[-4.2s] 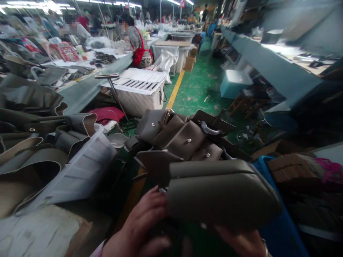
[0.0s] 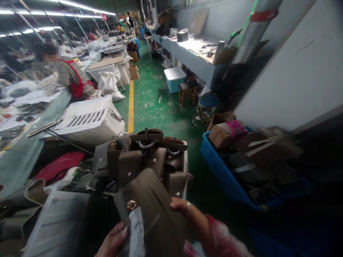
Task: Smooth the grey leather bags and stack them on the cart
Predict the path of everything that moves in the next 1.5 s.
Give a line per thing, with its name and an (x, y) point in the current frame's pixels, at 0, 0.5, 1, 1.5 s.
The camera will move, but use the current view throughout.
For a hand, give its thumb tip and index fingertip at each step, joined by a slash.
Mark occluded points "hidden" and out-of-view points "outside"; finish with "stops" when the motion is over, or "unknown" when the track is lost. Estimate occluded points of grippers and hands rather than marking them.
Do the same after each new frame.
grey leather bag: (151, 214) (223, 194) (215, 193) (196, 187)
grey leather bag: (177, 184) (175, 179) (179, 181) (178, 194)
left hand: (133, 217)/(139, 218) (174, 179)/(172, 181) (178, 178)/(176, 180) (171, 178)/(171, 182)
right hand: (178, 206)/(165, 205) (230, 200)/(235, 199) (219, 192)/(230, 190) (198, 190)/(204, 183)

